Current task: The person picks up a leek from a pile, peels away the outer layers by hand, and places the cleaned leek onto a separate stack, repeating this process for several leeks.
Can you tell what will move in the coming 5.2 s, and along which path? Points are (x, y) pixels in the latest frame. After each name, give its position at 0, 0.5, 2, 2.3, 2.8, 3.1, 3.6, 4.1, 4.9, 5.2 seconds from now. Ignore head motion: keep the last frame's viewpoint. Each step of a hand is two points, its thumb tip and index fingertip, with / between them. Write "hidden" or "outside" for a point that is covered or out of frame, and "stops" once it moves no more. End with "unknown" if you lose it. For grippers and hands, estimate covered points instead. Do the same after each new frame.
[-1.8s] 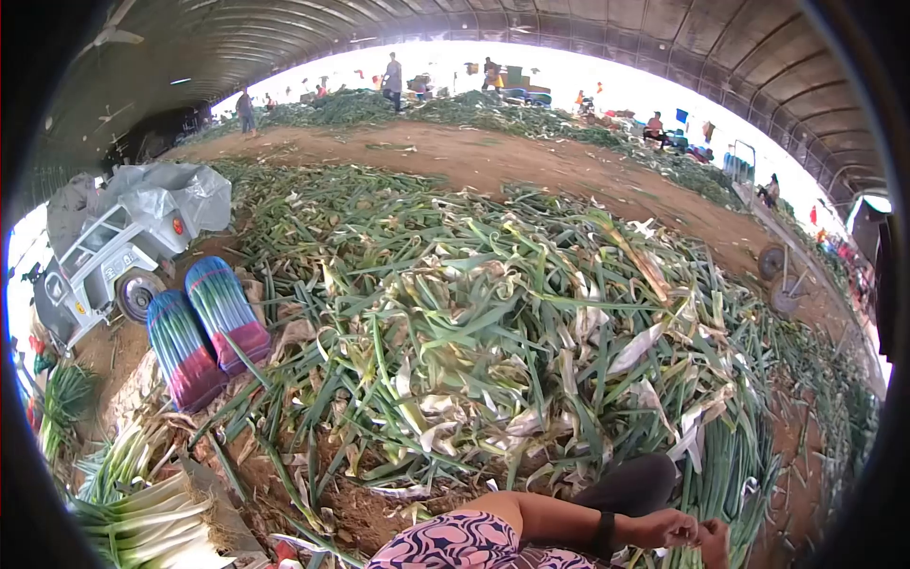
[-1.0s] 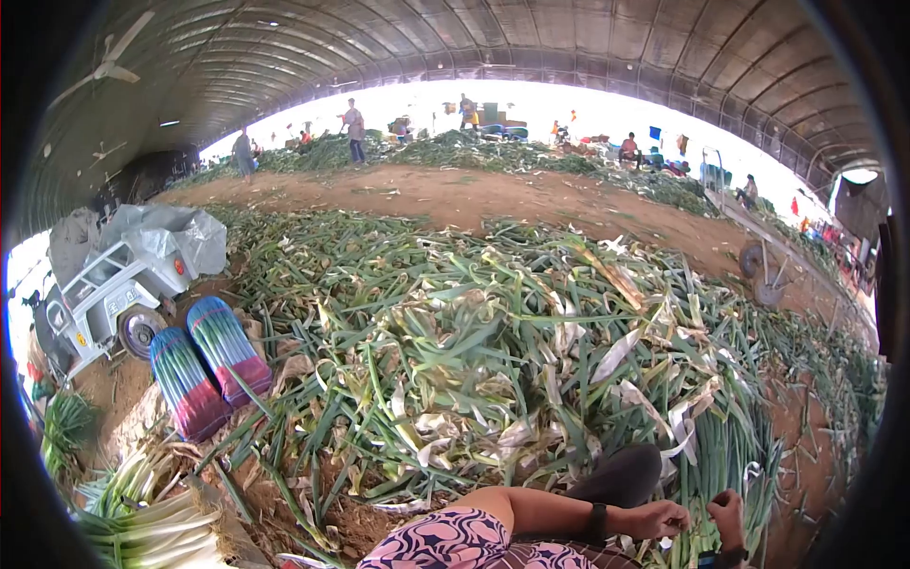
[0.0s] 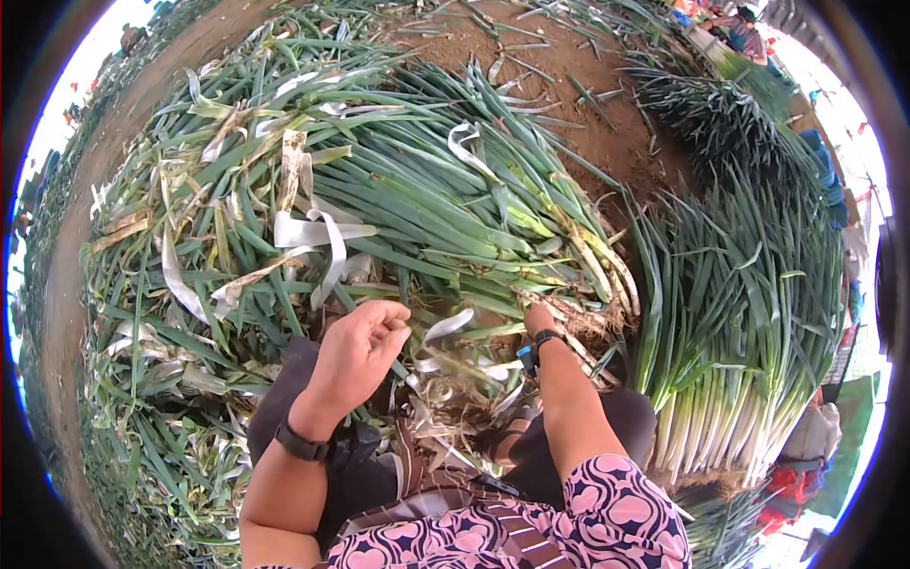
large leek with curved white stem: hidden hidden hidden hidden hidden (357, 440) (339, 415) (303, 399) (357, 270) (327, 293)
left hand: (403, 333)/(403, 318) (431, 344)/(430, 326) (445, 388)/(436, 378) (431, 388)/(422, 374) (389, 466)/(380, 445) (357, 559)/(357, 562) (371, 533)/(363, 486) (309, 400)/(341, 396) (362, 301)/(389, 268) (330, 313)/(344, 301)
right hand: (524, 312)/(531, 308) (461, 361)/(461, 353) (560, 255)/(564, 243) (517, 250)/(521, 235) (352, 372)/(348, 350) (305, 390)/(309, 373) (301, 308)/(307, 324) (373, 442)/(383, 424) (467, 307)/(468, 301) (418, 328)/(427, 325)

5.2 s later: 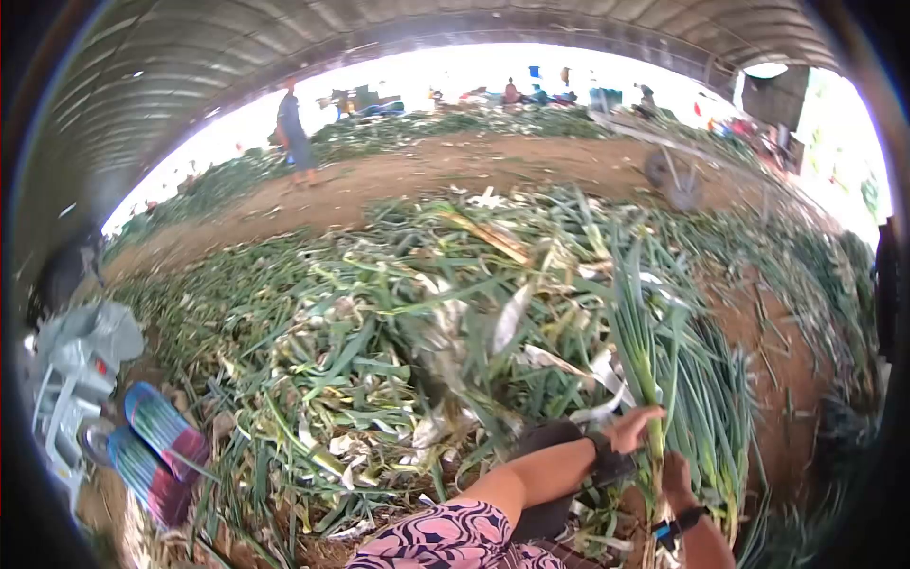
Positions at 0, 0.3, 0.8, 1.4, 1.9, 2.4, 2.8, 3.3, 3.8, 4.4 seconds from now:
large leek with curved white stem: (651, 405) (638, 401) (630, 376) (585, 364) (601, 370) (624, 385) (604, 378) (594, 370) (614, 379) (622, 382)
thin pale leek peel: hidden hidden hidden hidden hidden hidden (652, 526) (660, 564) hidden hidden
left hand: (662, 411)/(664, 413) (645, 416)/(651, 414) (637, 414)/(646, 406) (604, 373)/(606, 371) (619, 385)/(622, 385) (631, 378)/(630, 377) (606, 352)/(602, 348) (589, 346)/(586, 345) (612, 367)/(613, 371) (640, 388)/(638, 389)
right hand: (664, 457)/(663, 462) (637, 462)/(632, 464) (680, 492)/(678, 494) (753, 445)/(752, 437) (619, 422)/(628, 416) (610, 479)/(612, 475) (635, 545)/(638, 548) (659, 568)/(663, 564) (729, 376)/(735, 366) (639, 420)/(650, 407)

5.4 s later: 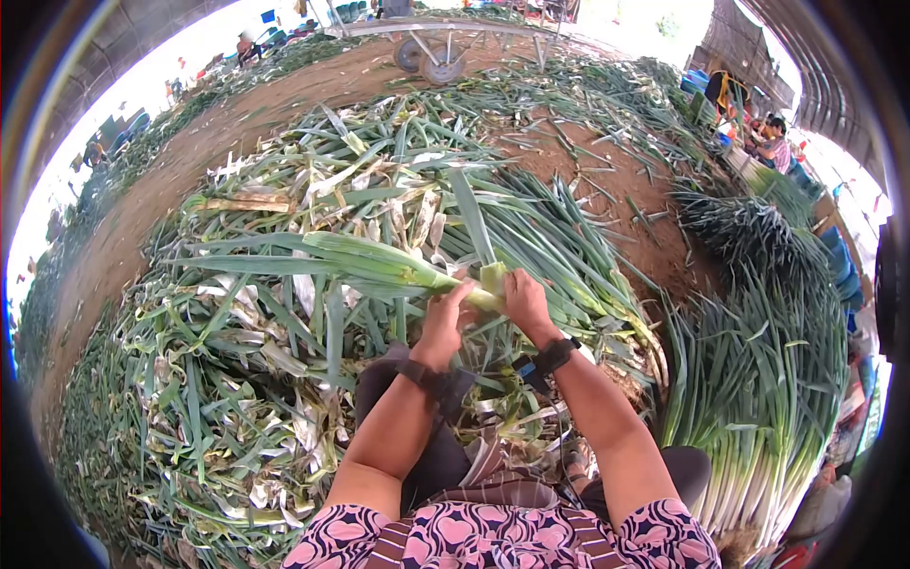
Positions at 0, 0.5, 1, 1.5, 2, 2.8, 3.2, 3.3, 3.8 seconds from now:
large leek with curved white stem: (441, 283) (436, 285) (413, 291) (388, 280) (400, 278) (386, 294) (387, 285) (392, 283) (398, 282)
green and white outer leek leaf: (481, 242) (541, 266) (678, 363) (678, 271) hidden hidden hidden hidden hidden
green and white outer leek leaf: hidden hidden hidden hidden hidden (641, 369) (671, 297) (604, 250) hidden
left hand: (467, 285)/(469, 277) (481, 297)/(478, 290) (411, 289)/(404, 273) (411, 273)/(406, 268) (419, 274)/(416, 266) (377, 263)/(386, 266) (384, 260)/(387, 265) stops
right hand: (503, 275)/(510, 280) (539, 282)/(534, 290) (672, 360)/(677, 362) (666, 259)/(664, 254) (446, 295)/(440, 313) (646, 375)/(652, 373) (653, 304)/(655, 294) (579, 285)/(582, 265) (491, 336)/(494, 318)

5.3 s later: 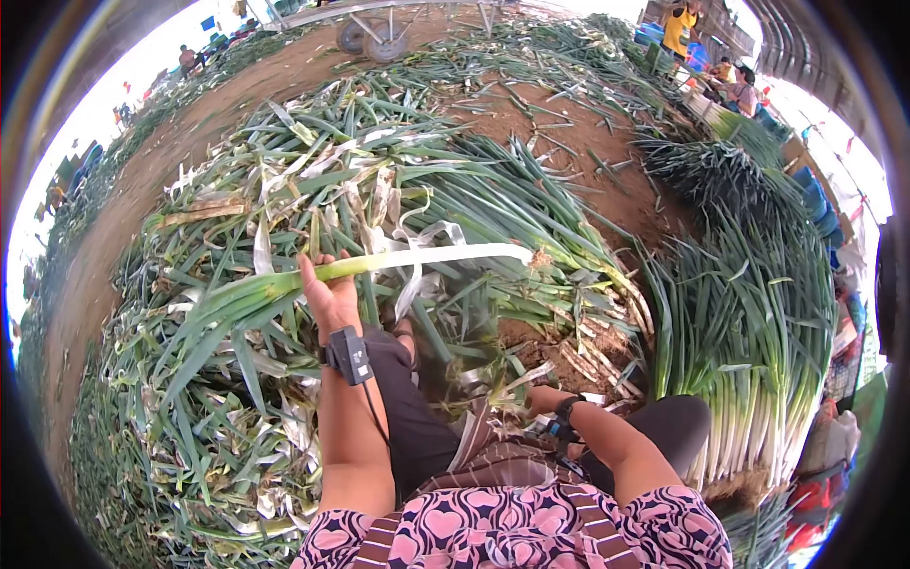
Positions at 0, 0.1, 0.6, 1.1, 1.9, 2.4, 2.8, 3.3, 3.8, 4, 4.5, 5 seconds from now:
large leek with curved white stem: (330, 270) (331, 271) (346, 271) (343, 274) (339, 275) (346, 268) (347, 266) (393, 260) (406, 244) (413, 245) (432, 235) (507, 264)
left hand: (298, 255)/(313, 259) (295, 256)/(311, 260) (302, 254)/(316, 259) (301, 254)/(316, 262) (325, 250)/(330, 257) (337, 242)/(338, 247) (338, 241)/(339, 237) (407, 249)/(403, 239) (417, 242)/(420, 244) (421, 240)/(427, 236) (407, 230)/(452, 208) (436, 218)/(467, 224)
right hand: (523, 407)/(526, 401) (525, 377)/(528, 373) (540, 280)/(541, 278) (552, 301)/(546, 299) (503, 331)/(504, 325) (517, 311)/(515, 315) (581, 337)/(584, 335) (438, 301)/(436, 267) (429, 316)/(431, 311) (457, 355)/(458, 341) (462, 325)/(482, 305) (584, 312)/(593, 308)

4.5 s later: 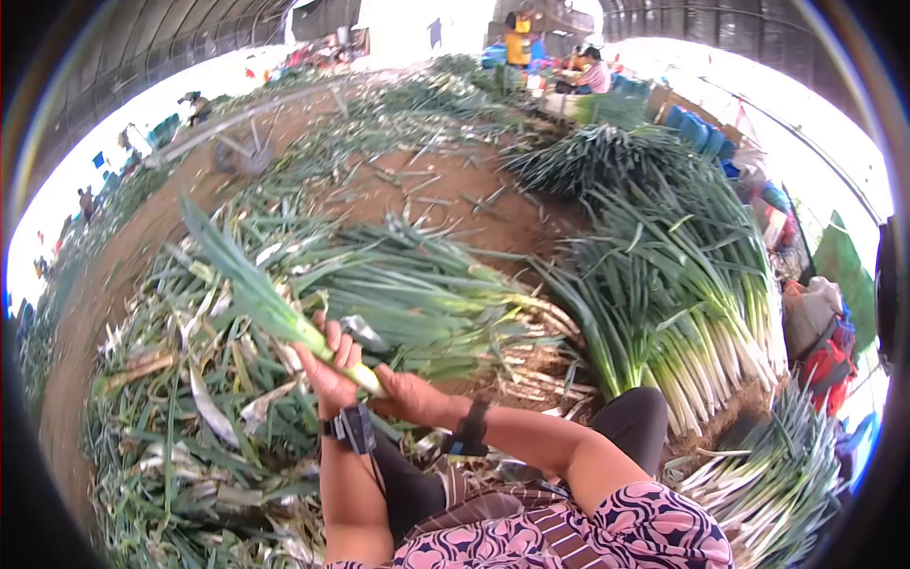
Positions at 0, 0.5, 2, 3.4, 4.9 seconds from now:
large leek with curved white stem: (316, 343) (385, 343) (665, 152) (819, 403) (794, 377)
left hand: (291, 347)/(322, 316) (314, 328)/(342, 323) (576, 431)/(582, 418) (676, 481)/(684, 472) (664, 502)/(661, 505)
right hand: (373, 406)/(384, 384) (474, 354)/(480, 347) (646, 144)/(642, 162) (815, 393)/(809, 399) (789, 367)/(782, 375)

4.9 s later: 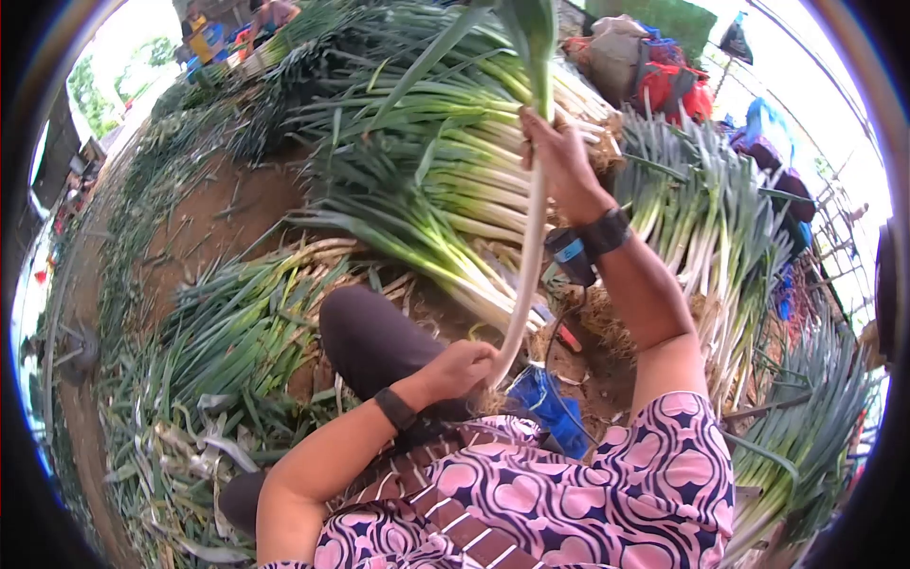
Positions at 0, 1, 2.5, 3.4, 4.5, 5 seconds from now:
large leek with curved white stem: (543, 114) (763, 181) hidden hidden hidden hidden
leek with dirt-streaked stem: hidden hidden (261, 277) (191, 375) (206, 440) (162, 509)
green outer leek leaf: hidden hidden hidden hidden (217, 411) (319, 239)
left hand: (492, 365)/(497, 367) (385, 349)/(389, 346) (278, 408)/(273, 397) (193, 376)/(206, 368) (198, 449)/(189, 436) (163, 512)/(152, 503)
right hand: (523, 109)/(526, 124) (709, 142)/(715, 144) (288, 260)/(287, 258) (234, 320)/(220, 320) (246, 424)/(253, 419) (336, 262)/(344, 262)

